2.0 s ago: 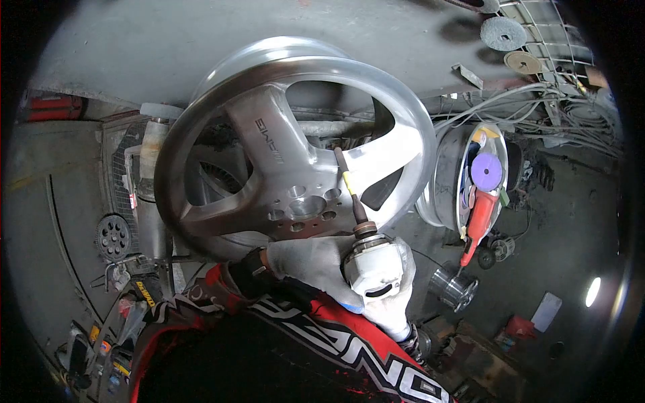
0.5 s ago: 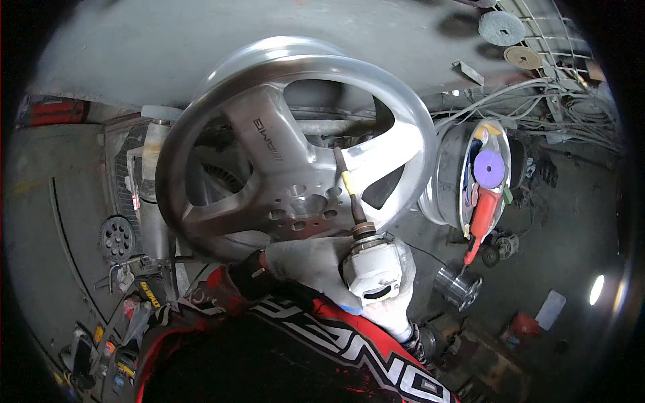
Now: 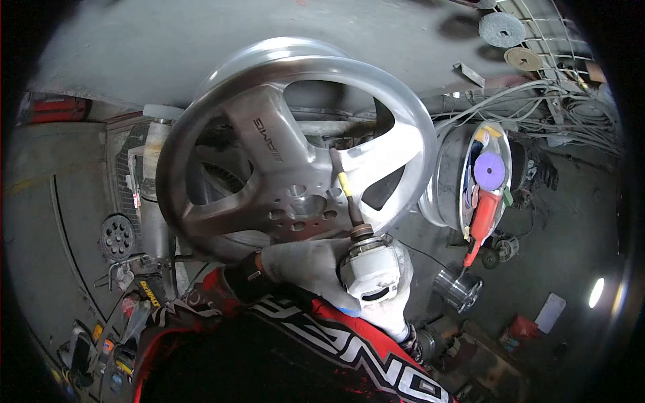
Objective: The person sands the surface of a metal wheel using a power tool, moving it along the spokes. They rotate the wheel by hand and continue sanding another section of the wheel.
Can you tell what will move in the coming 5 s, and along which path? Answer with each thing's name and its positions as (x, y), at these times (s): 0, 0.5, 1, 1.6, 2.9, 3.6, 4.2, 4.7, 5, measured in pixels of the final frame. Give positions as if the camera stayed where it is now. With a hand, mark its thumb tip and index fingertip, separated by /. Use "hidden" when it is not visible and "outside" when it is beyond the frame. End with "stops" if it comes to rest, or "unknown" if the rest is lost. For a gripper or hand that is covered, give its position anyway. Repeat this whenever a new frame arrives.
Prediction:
green and silver angle grinder with sanding bit: (370, 268) (403, 255) (387, 261) (411, 253) (391, 264) (385, 264) (376, 264) (378, 264) (402, 259)
left hand: (351, 309)/(376, 260) (390, 297)/(417, 260) (371, 301)/(399, 259) (393, 295)/(423, 256) (374, 304)/(397, 263) (373, 303)/(394, 266) (365, 301)/(385, 266) (365, 302)/(386, 266) (389, 296)/(412, 259)
right hand: (350, 281)/(371, 247) (393, 273)/(421, 234) (409, 262)/(402, 231) (398, 268)/(433, 229) (384, 278)/(396, 239) (380, 272)/(395, 239) (410, 250)/(377, 235) (408, 267)/(375, 235) (382, 276)/(417, 232)

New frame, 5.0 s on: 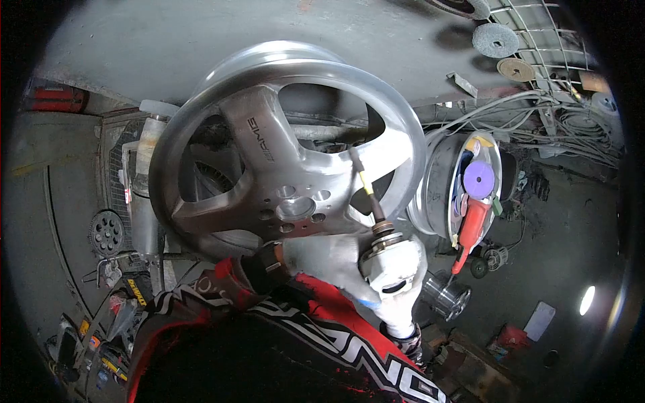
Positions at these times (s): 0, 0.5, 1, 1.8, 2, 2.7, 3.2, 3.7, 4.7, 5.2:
green and silver angle grinder with sanding bit: (390, 262) (384, 263) (362, 277) (394, 337) (378, 348) (353, 366) (332, 391) (233, 326) (236, 303) (231, 303)
left hand: (377, 298)/(400, 263) (369, 306)/(398, 272) (346, 320)/(367, 267) (198, 131)/(175, 130) (187, 150)/(168, 152) (210, 255)/(210, 253) (258, 372)/(265, 362) (235, 319)/(254, 309) (247, 291)/(264, 279) (238, 286)/(260, 279)
right hand: (370, 279)/(406, 237) (383, 270)/(392, 239) (346, 287)/(367, 244) (372, 348)/(415, 320) (352, 359)/(406, 328) (358, 380)/(376, 339) outside/(363, 371) (241, 328)/(265, 299) (241, 298)/(268, 276) (241, 300)/(262, 280)

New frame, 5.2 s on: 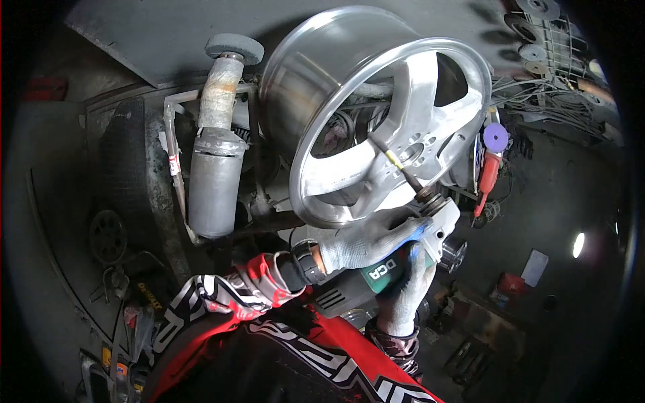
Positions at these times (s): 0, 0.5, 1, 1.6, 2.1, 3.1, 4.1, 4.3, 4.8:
green and silver angle grinder with sanding bit: (397, 256) (396, 254) (388, 264) (412, 275) (343, 288) (313, 284) (299, 271) (298, 281) (290, 290)
left hand: (416, 232)/(429, 221) (423, 221)/(426, 221) (414, 239)/(419, 231) (422, 269)/(432, 240) (304, 254)/(346, 256) (266, 232)/(313, 242) (274, 218)/(314, 229) (269, 221)/(307, 228) (260, 230)/(290, 239)
right hand: (421, 245)/(421, 224) (415, 239)/(427, 218) (406, 251)/(412, 229) (406, 291)/(430, 251) (312, 308)/(345, 263) (299, 294)/(342, 267) (298, 288)/(331, 258) (299, 298)/(331, 265) (300, 301)/(326, 277)

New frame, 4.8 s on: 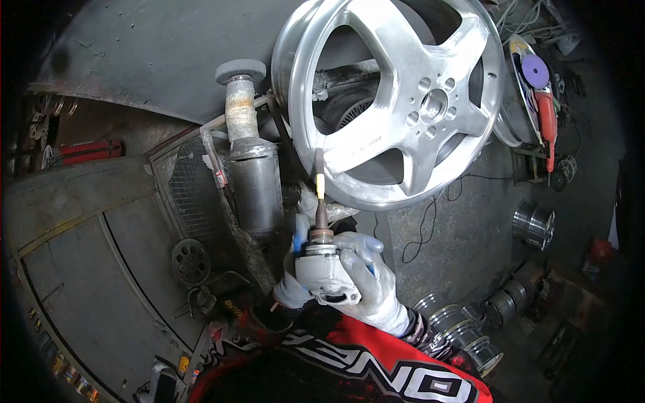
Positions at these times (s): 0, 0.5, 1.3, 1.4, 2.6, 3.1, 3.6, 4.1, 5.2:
green and silver angle grinder with sanding bit: (326, 274) (331, 259) (327, 242) (328, 246) (340, 272) (354, 265) (431, 238) (423, 242) (423, 236)
left hand: (301, 221)/(332, 225) (299, 215)/(329, 205) (300, 208)/(334, 206) (301, 208)/(335, 208) (309, 218)/(349, 230) (314, 214)/(357, 225) (449, 212)/(447, 194) (456, 213)/(419, 203) (447, 226)/(418, 197)
right hand: (329, 283)/(342, 249) (333, 275)/(349, 235) (332, 268)/(348, 225) (332, 269)/(348, 227) (335, 278)/(350, 252) (343, 279)/(367, 242) (457, 234)/(453, 194) (461, 220)/(450, 190) (456, 209)/(437, 187)

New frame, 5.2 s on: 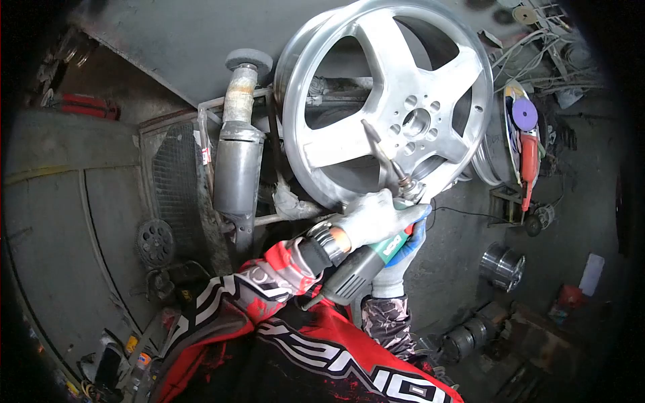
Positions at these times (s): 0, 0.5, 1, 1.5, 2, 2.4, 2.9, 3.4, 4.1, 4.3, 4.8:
green and silver angle grinder with sanding bit: (389, 242) (368, 251) (374, 251) (363, 257) (369, 252) (361, 257) (385, 243) (385, 242) (382, 242) (378, 246) (361, 253)
left hand: (414, 235)/(389, 207) (389, 222)/(371, 210) (396, 228)/(373, 213) (383, 227)/(366, 215) (389, 225)/(375, 213) (384, 226)/(367, 219) (411, 212)/(377, 210) (413, 212)/(375, 207) (408, 216)/(373, 208) (400, 215)/(369, 209) (381, 219)/(360, 211)
right hand: (424, 219)/(408, 197) (397, 231)/(383, 208) (404, 232)/(387, 208) (387, 236)/(370, 217) (396, 237)/(382, 216) (385, 239)/(374, 223) (417, 222)/(404, 197) (416, 218)/(398, 199) (411, 219)/(394, 200) (410, 222)/(391, 201) (386, 229)/(373, 210)

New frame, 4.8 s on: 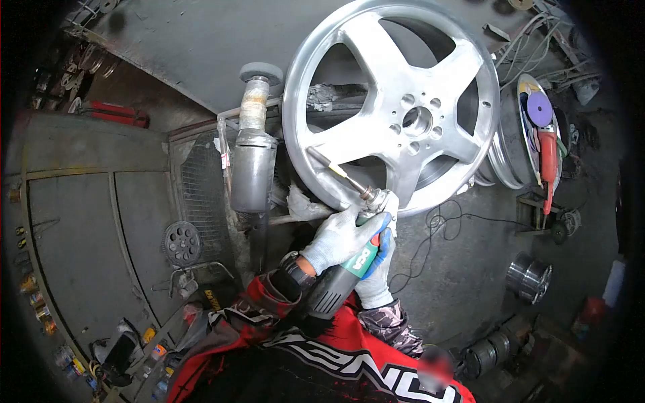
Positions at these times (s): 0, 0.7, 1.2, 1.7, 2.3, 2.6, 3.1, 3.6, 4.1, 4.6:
green and silver angle grinder with sanding bit: (362, 252) (367, 252) (363, 252) (371, 249) (376, 248) (383, 242) (345, 259) (362, 249) (356, 252) (369, 243)
left hand: (381, 218)/(364, 212) (390, 219)/(376, 214) (386, 217)/(377, 218) (392, 215)/(388, 218) (399, 213)/(397, 213) (406, 207)/(406, 208) (364, 222)/(373, 215) (380, 222)/(393, 210) (375, 219)/(385, 205) (386, 220)/(401, 204)
right hand: (386, 228)/(375, 209) (395, 233)/(382, 213) (391, 232)/(378, 216) (398, 231)/(392, 214) (402, 228)/(403, 212) (415, 225)/(405, 208) (362, 240)/(388, 218) (380, 233)/(408, 216) (371, 235)/(404, 215) (386, 228)/(419, 213)

